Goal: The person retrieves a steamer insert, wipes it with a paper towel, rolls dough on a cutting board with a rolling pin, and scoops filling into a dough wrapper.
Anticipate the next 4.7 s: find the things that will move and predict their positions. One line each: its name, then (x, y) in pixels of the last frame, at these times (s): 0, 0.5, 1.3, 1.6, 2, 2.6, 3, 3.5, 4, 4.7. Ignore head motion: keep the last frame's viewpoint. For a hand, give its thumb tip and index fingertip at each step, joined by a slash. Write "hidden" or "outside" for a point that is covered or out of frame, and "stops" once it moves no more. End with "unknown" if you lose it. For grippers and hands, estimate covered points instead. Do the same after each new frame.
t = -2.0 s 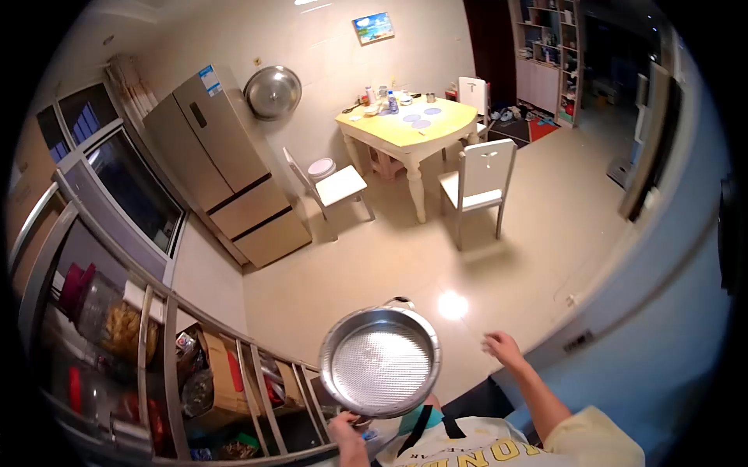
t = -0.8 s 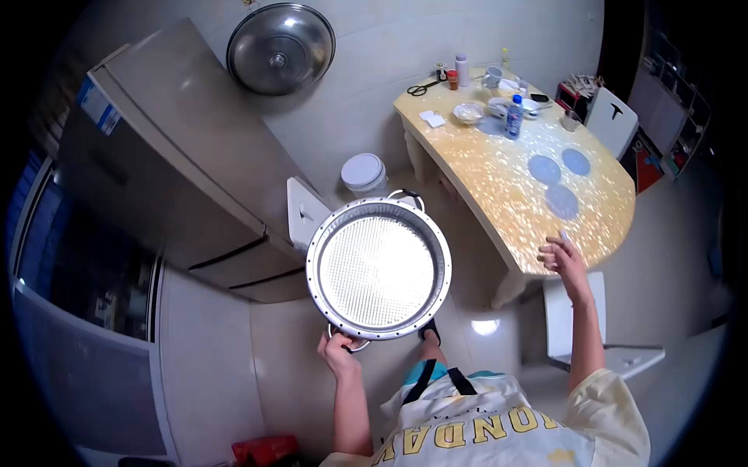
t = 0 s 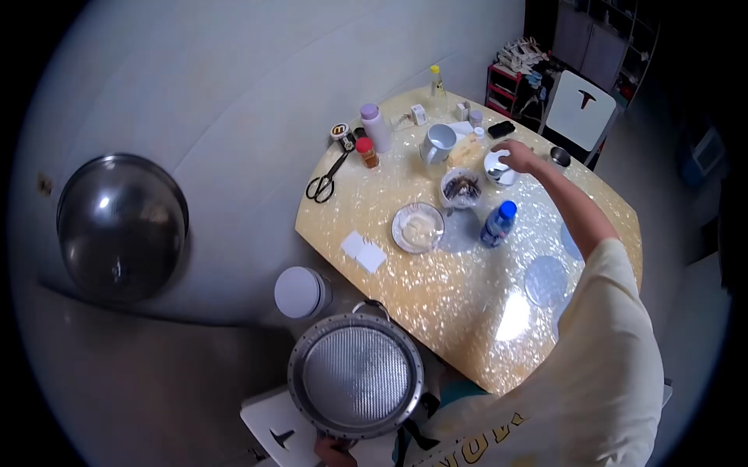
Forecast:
perforated steel steamer insert: (355, 375) (351, 357) (371, 356) (406, 335) (424, 327) (431, 323) stops
white paper towel: (462, 128) (456, 125) (449, 119) (467, 96) (411, 321) (399, 325) (411, 306) (397, 338) (389, 312) (387, 337)
left hand: (333, 432)/(325, 413) (325, 417)/(313, 400) (331, 414)/(329, 399) (361, 392)/(362, 381) (379, 372)/(383, 356) (387, 368)/(390, 351) (389, 362)/(390, 345) (382, 354)/(386, 346) (383, 358)/(387, 351) (380, 358)/(384, 354)
right hand: (504, 159)/(495, 148) (456, 132)/(455, 127) (462, 121)/(463, 118) (489, 111)/(489, 100) (435, 315)/(435, 302) (408, 326)/(411, 315) (426, 308)/(425, 303) (410, 357)/(411, 356) (401, 315)/(398, 310) (389, 343)/(393, 335)

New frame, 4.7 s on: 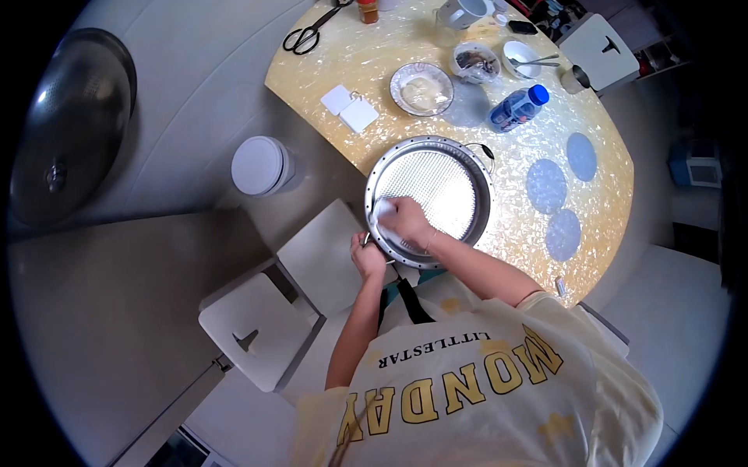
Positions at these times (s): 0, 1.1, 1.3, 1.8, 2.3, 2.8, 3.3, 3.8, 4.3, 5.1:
perforated steel steamer insert: (429, 201) (433, 214) (440, 220) (439, 219) (439, 219) (439, 220) (443, 220) (436, 220) (434, 215) (446, 230)
white paper towel: (385, 211) (421, 264) (428, 273) (432, 223) (429, 222) (439, 223) (439, 180) (440, 234) (398, 253) (471, 191)
left hand: (363, 240)/(367, 234) (357, 232)/(342, 225) (361, 232)/(347, 225) (361, 235)/(353, 232) (362, 238)/(357, 240) (362, 240)/(361, 239) (369, 244)/(369, 243) (362, 243)/(362, 234) (364, 239)/(365, 218) (373, 238)/(373, 219)
right hand: (382, 220)/(385, 211) (460, 237)/(458, 236) (431, 274)/(428, 268) (440, 223)/(426, 204) (446, 222)/(437, 217) (445, 227)/(444, 225) (442, 183)/(442, 176) (443, 244)/(445, 247) (391, 240)/(388, 233) (470, 216)/(471, 214)

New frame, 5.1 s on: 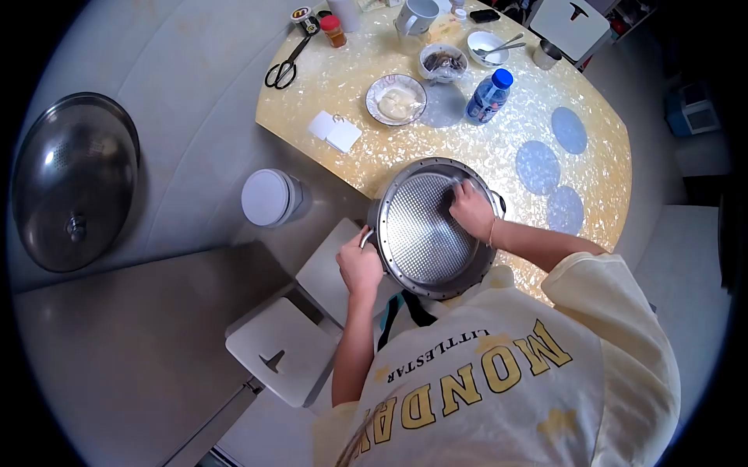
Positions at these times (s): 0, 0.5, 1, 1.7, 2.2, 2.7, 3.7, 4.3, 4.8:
perforated steel steamer insert: (435, 228) (435, 228) (432, 229) (429, 216) (441, 210) stops
white paper towel: (457, 187) (426, 280) (467, 191) (479, 208) (413, 250) (423, 179) (426, 239) (441, 200) (404, 194)
left hand: (367, 245)/(365, 228) (366, 247)/(365, 232) (364, 251)/(366, 234) (362, 244)/(366, 229) (380, 242)/(381, 233) (382, 243)/(380, 229) (381, 242)/(379, 232) (384, 242)/(384, 225) (385, 246)/(387, 225)
right hand: (460, 210)/(462, 209) (433, 286)/(429, 280) (483, 204)/(468, 194) (492, 217)/(482, 209) (421, 263)/(415, 251) (431, 184)/(426, 175) (429, 250)/(429, 248) (443, 208)/(438, 206) (414, 212)/(405, 205)

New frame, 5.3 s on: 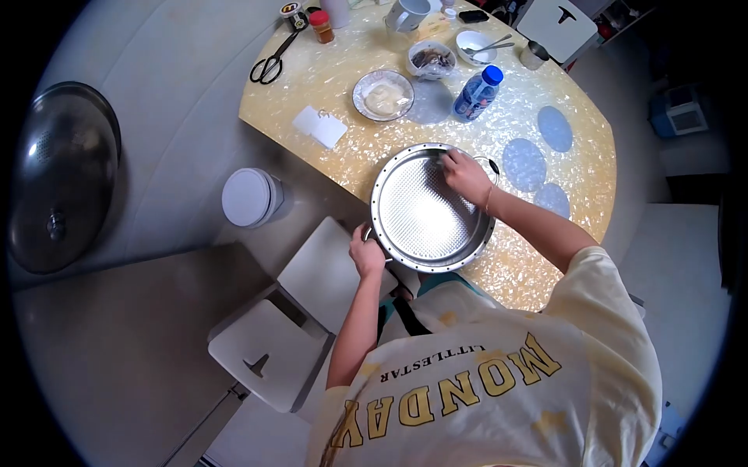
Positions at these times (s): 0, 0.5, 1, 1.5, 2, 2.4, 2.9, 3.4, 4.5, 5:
perforated steel steamer insert: (432, 208) (443, 230) (443, 225) (442, 226) (440, 228) (441, 227) (441, 231) (442, 230) (351, 435) outside
white paper towel: (443, 159) (430, 173) (417, 189) (464, 251) (456, 170) (477, 190) (453, 228) (431, 260) (335, 439) outside
left hand: (368, 240)/(366, 223) (371, 241)/(372, 230) (374, 242)/(377, 232) (374, 244)/(377, 233) (372, 246)/(373, 237) (375, 242)/(375, 235) (373, 248)/(376, 237) (372, 248)/(375, 236) outside/(389, 463) outside
right hand: (450, 177)/(451, 172) (462, 268)/(464, 265) (420, 188)/(425, 181) (467, 262)/(467, 260) (470, 182)/(454, 165) (487, 204)/(474, 189) (429, 275)/(424, 274) (439, 271)/(433, 268) (333, 433)/(326, 439) outside

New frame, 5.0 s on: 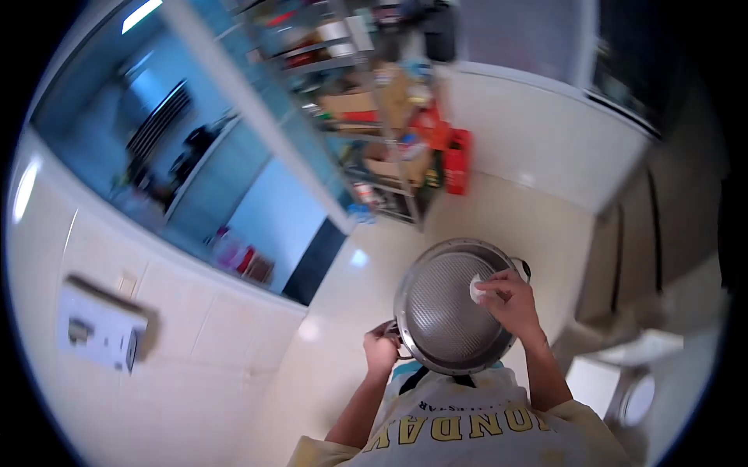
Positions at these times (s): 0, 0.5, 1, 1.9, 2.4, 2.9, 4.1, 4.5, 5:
perforated steel steamer insert: (457, 306) (336, 246) (260, 212) (239, 160) (237, 150) (236, 117) (230, 86) (237, 83) (242, 81)
white paper towel: (478, 290) (318, 218) (276, 221) (304, 138) hidden hidden hidden hidden hidden
left hand: (390, 340)/(399, 326) (302, 285)/(303, 277) (239, 238)/(241, 239) (226, 172)/(227, 173) (228, 159)/(230, 160) (230, 123)/(234, 125) (230, 86)/(230, 87) (241, 79)/(240, 83) (248, 76)/(247, 77)
right hand: (482, 298)/(481, 285) (325, 218)/(323, 217) (278, 218)/(279, 219) (303, 136)/(305, 138) (328, 122)/(330, 124) (308, 118)/(309, 120) (283, 69)/(286, 69) stops

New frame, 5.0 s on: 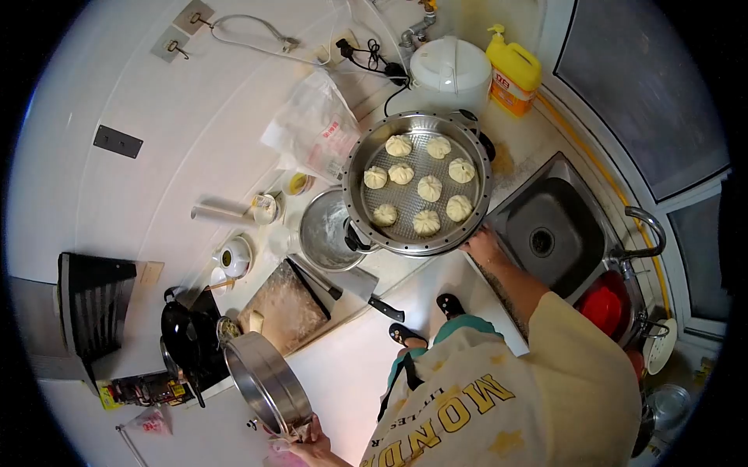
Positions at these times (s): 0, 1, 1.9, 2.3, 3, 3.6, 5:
perforated steel steamer insert: (268, 384) (272, 393) (276, 405) (252, 429) outside (217, 452) (209, 444)
steel and glass lid with black knob: (171, 360) (171, 360) (171, 360) (171, 360) (171, 360) (168, 363) (179, 465)
left hand: (293, 432)/(291, 426) (294, 442)/(295, 435) (304, 442)/(306, 431) (280, 458)/(278, 451) outside outside (214, 459)/(214, 452)
right hand: (460, 245)/(463, 234) (458, 245)/(457, 236) (422, 307)/(437, 308) (285, 349)/(285, 344) (170, 391)/(178, 391) (177, 365)/(180, 363) outside

